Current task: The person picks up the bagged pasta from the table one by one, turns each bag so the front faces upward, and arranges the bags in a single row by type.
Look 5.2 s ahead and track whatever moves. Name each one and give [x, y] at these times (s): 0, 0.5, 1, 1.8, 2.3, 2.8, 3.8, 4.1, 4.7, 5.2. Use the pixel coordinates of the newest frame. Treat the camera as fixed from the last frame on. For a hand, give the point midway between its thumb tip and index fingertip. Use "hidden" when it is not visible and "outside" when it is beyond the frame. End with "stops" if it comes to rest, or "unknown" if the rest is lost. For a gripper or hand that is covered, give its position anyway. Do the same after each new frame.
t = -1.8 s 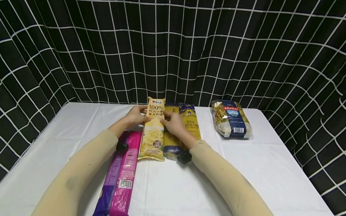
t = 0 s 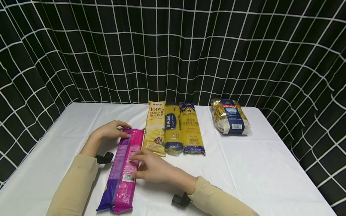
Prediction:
pink and purple spaghetti bag: [124, 166] [124, 166] [123, 160] [129, 154] [134, 154] [132, 154] [133, 148] [135, 145] [132, 144] [131, 143]
left hand: [142, 129] [142, 130] [140, 121] [145, 112] [154, 114] [150, 113] [148, 107] [150, 109] [148, 110] [146, 110]
right hand: [143, 161] [143, 158] [148, 143] [153, 134] [152, 134] [152, 129] [153, 130] [154, 129] [156, 126] [158, 126]

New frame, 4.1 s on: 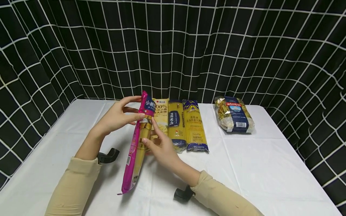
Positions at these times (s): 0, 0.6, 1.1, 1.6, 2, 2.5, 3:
pink and purple spaghetti bag: [139, 142] [136, 141] [134, 140] [137, 137] [138, 130] [137, 121] [138, 121]
left hand: [153, 106] [152, 107] [149, 107] [149, 106] [143, 109] [143, 105] [145, 107]
right hand: [158, 126] [159, 124] [161, 123] [161, 120] [159, 113] [157, 104] [159, 108]

